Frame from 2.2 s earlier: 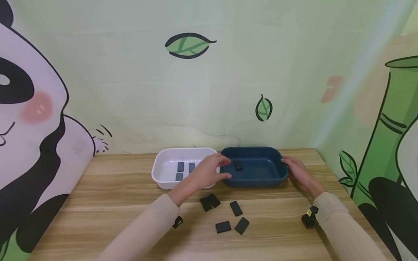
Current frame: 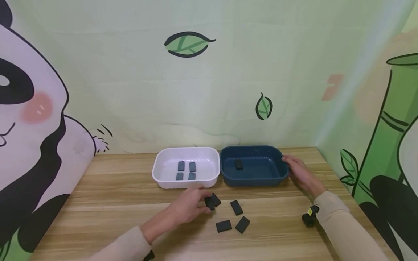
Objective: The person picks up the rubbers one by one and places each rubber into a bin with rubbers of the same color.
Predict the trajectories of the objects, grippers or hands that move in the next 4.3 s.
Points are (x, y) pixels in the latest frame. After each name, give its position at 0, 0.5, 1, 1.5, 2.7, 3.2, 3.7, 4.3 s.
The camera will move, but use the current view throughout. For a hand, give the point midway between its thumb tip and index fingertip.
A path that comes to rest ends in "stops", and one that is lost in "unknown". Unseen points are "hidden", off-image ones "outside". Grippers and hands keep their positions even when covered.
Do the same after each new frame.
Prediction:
black rectangular rubber: (210, 203) (234, 184) (248, 160) (249, 159) (248, 164) stops
left hand: (209, 198) (231, 180) (245, 158) (247, 157) (244, 161) (238, 157) (221, 168) (212, 194)

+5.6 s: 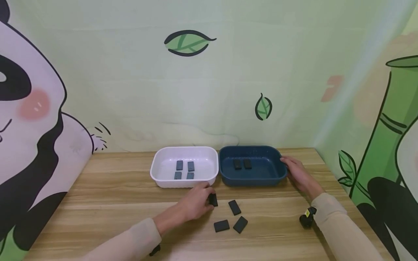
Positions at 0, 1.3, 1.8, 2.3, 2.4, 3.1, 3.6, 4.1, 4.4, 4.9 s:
black rectangular rubber: (213, 199) (249, 173) (253, 159) (254, 157) (254, 158) (255, 163) stops
left hand: (211, 195) (246, 170) (254, 157) (254, 155) (254, 155) (252, 160) stops

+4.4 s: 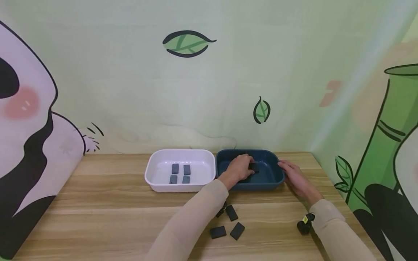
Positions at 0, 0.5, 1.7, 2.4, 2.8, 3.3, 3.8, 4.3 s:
black rectangular rubber: (232, 213) (232, 213) (232, 213) (232, 212) (231, 212) (232, 212) (232, 212) (240, 188)
left hand: (248, 164) (249, 164) (237, 173) (229, 204) (230, 206) (230, 206) (230, 205) (237, 184)

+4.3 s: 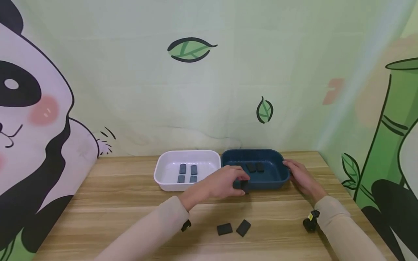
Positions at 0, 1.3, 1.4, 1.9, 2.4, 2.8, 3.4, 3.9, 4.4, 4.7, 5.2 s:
black rectangular rubber: (245, 186) (242, 176) stops
left hand: (242, 182) (239, 173) (239, 173) (239, 173) (239, 173) (239, 172) (236, 169) (228, 189) (220, 215) (221, 217) (226, 221)

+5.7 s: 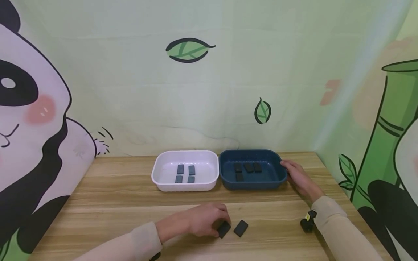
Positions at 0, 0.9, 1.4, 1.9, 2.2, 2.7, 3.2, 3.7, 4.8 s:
black rectangular rubber: (224, 229) (233, 215) (241, 181) (248, 165) (250, 171) (252, 176) stops
left hand: (221, 222) (229, 209) (239, 178) (245, 163) (246, 168) (249, 173) (247, 173) (247, 172) (246, 188)

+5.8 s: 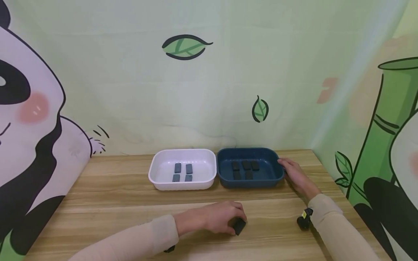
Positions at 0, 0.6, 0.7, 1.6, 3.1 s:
black rectangular rubber: (239, 226) (239, 226) (240, 226) (257, 182) (258, 175)
left hand: (236, 220) (235, 220) (236, 219) (252, 179) (252, 171)

